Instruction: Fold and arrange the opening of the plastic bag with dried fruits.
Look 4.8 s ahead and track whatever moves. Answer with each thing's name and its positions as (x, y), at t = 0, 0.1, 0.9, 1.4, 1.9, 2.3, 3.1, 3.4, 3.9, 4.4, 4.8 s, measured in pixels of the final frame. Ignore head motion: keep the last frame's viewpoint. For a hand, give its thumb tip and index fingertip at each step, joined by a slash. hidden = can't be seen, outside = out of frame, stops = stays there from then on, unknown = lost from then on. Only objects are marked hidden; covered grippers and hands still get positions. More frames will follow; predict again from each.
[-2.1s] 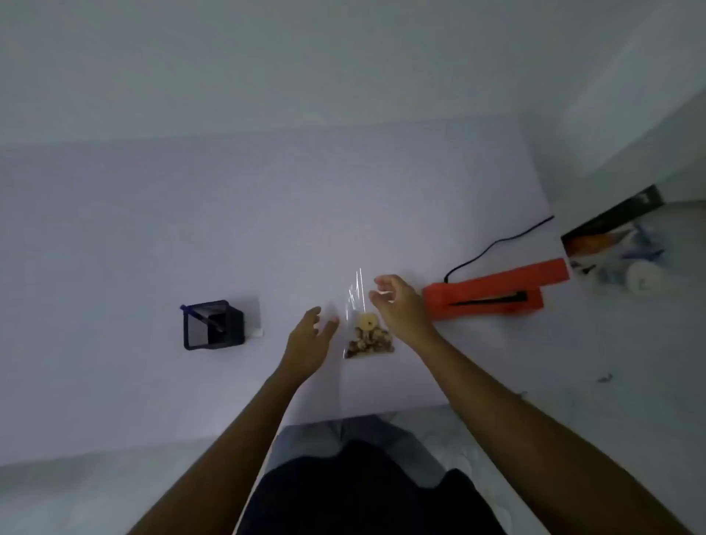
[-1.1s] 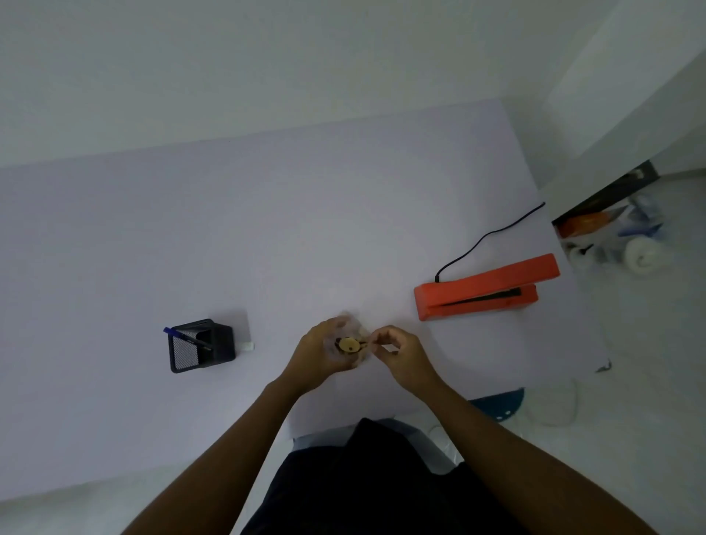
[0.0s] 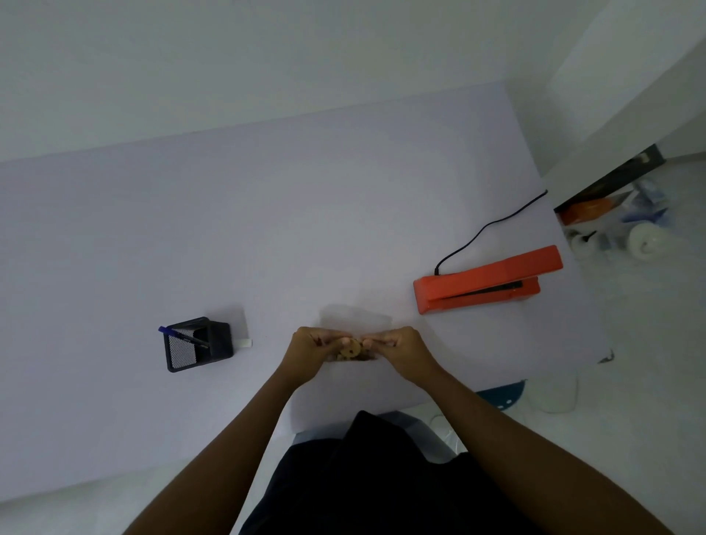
clear plastic bag of dried fruits: (353, 343) (353, 342) (350, 338) (346, 338) (343, 344) (340, 344) (347, 323) stops
left hand: (344, 342)/(349, 336) (344, 340)/(350, 337) (330, 340)/(334, 343) (320, 335)/(326, 338) (321, 336)/(312, 351) (322, 336)/(307, 341) (383, 373)/(358, 346) (390, 377)/(362, 337) (392, 377)/(365, 339) (393, 384)/(365, 337) (392, 385)/(365, 337)
right hand: (367, 344)/(364, 337) (367, 343)/(364, 337) (370, 338)/(364, 339) (366, 336)/(368, 339) (364, 348)/(371, 357) (360, 348)/(377, 358) (377, 312)/(369, 333) (351, 310)/(343, 327) (362, 274)/(350, 286) (331, 280)/(319, 302) (343, 266)/(328, 284)

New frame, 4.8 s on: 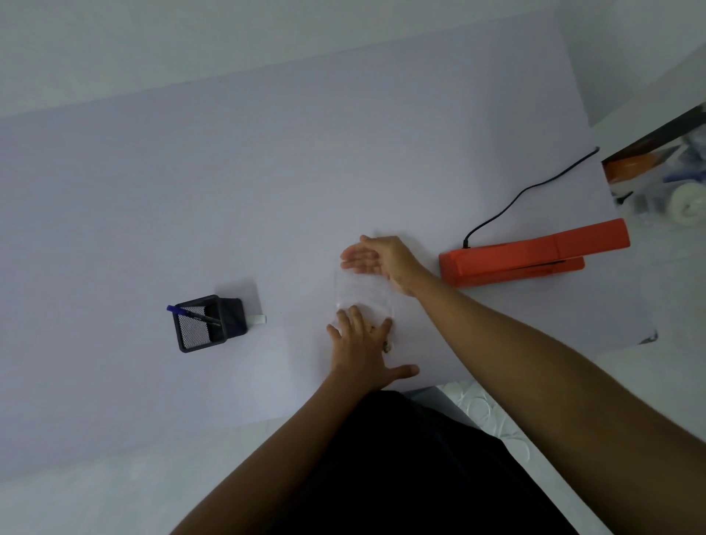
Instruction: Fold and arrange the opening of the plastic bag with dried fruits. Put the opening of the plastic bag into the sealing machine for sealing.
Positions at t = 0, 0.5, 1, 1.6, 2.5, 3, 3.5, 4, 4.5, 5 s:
clear plastic bag of dried fruits: (363, 302) (363, 301) (366, 304) (366, 323) (444, 319) (528, 316) (534, 315) (528, 313) stops
left hand: (416, 367)/(385, 315) (416, 367)/(386, 315) (417, 366)/(387, 315) (371, 337)/(350, 302) (422, 301)/(429, 321) (512, 303)/(516, 310) (505, 278)/(509, 285) (495, 276)/(499, 284) stops
right hand: (363, 238)/(346, 258) (377, 254)/(363, 265) (389, 298)/(393, 272) (376, 305)/(374, 301) (465, 310)/(453, 322) (555, 298)/(546, 315) (552, 278)/(544, 282) (544, 275)/(538, 280) (543, 271)/(539, 276) (548, 270)/(544, 277)

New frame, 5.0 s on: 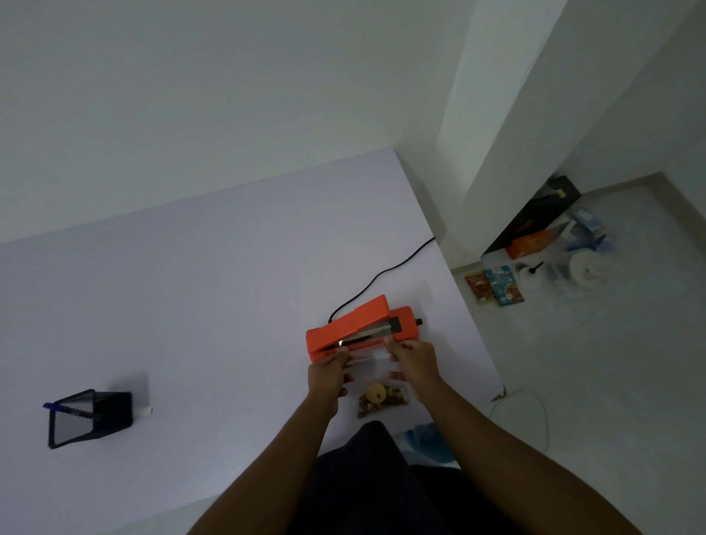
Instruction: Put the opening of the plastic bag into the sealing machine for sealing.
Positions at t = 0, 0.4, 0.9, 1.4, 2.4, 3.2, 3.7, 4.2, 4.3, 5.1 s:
right hand: (387, 340)/(388, 346) (390, 337)/(390, 345) (411, 287)/(401, 308) (384, 298)/(391, 302) (406, 309)/(411, 318) (406, 307)/(410, 311) (406, 306)/(410, 309) (406, 308)/(408, 310) (406, 308)/(408, 311) (400, 300)/(390, 292)

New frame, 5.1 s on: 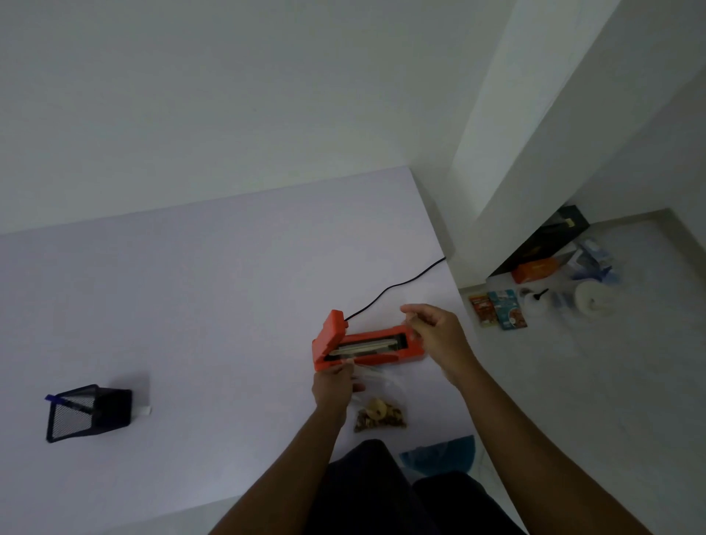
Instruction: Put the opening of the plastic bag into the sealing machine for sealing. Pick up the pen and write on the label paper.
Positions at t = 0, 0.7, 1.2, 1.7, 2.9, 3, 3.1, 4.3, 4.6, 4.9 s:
clear plastic bag of dried fruits: (377, 397) (385, 388) (384, 382) (196, 447) outside stops
black mesh pen holder: (89, 411) (89, 411) (89, 411) (89, 411) (89, 411) (89, 411) (88, 413) (90, 317) stops
blue marker pen: (69, 404) (69, 404) (69, 404) (69, 404) (69, 404) (69, 397) (82, 393) (127, 335) (106, 332) (98, 323)
left hand: (350, 366)/(351, 370) (346, 353)/(355, 361) (347, 358)/(358, 360) (215, 398)/(224, 395) (28, 384)/(33, 385) (42, 399)/(48, 401) (55, 407)/(65, 412) (60, 340)/(77, 342) (51, 357)/(50, 382) (45, 349)/(28, 385)
right hand: (411, 318)/(401, 310) (408, 352)/(409, 324) (401, 390)/(395, 381) (280, 423)/(272, 423) (59, 400)/(60, 401) (64, 409)/(65, 408) (74, 418)/(74, 416) (110, 314)/(85, 347) (85, 325)/(68, 348) (86, 320)/(71, 334)

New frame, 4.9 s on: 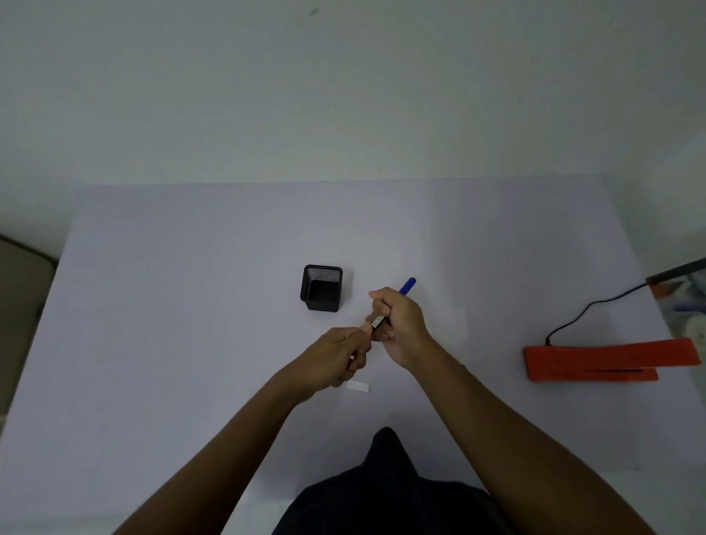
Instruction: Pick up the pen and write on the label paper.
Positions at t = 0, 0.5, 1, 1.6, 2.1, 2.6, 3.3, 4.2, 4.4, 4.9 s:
blue marker pen: (393, 303) (395, 306) (422, 315) (399, 357) (406, 373) (400, 377) (377, 370) (376, 374) stops
left hand: (369, 325)/(361, 359) (372, 322)/(359, 336) (310, 344)/(314, 343) (326, 373)/(317, 356) (354, 398)/(355, 391) (355, 406)/(357, 394) (348, 404)/(355, 389) (356, 412)/(358, 374) (359, 408)/(357, 372) (355, 405)/(352, 371)
right hand: (373, 297)/(383, 313) (377, 300)/(385, 309) (409, 306)/(414, 317) (388, 345)/(390, 362) (396, 356)/(386, 378) (384, 362)/(378, 380) (363, 355)/(357, 365) (361, 363)/(362, 381) stops

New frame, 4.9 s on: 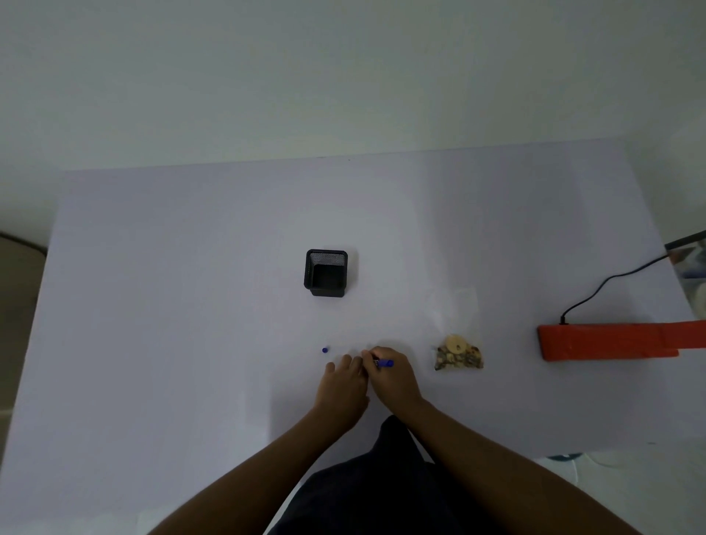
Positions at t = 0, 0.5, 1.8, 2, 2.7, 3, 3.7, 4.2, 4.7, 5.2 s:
blue marker pen: (382, 362) (381, 359) (381, 364) (383, 366) (383, 370) (382, 370) (388, 374) (386, 378) (388, 382) (389, 368)
left hand: (366, 392)/(361, 358) (364, 386)/(360, 360) (363, 384)/(362, 361) (363, 386)/(362, 361) (363, 387)/(362, 361) (364, 387)/(362, 362) (362, 388)/(360, 362) (363, 388)/(361, 362) (365, 388)/(363, 363) (322, 345)/(322, 348)
right hand: (368, 353)/(370, 371) (369, 348)/(371, 367) (371, 350)/(372, 366) (374, 351)/(376, 368) (370, 357)/(371, 370) (371, 357)/(369, 370) (374, 361)/(375, 374) (372, 365)/(373, 377) (372, 366)/(370, 373) (368, 354)/(367, 354)

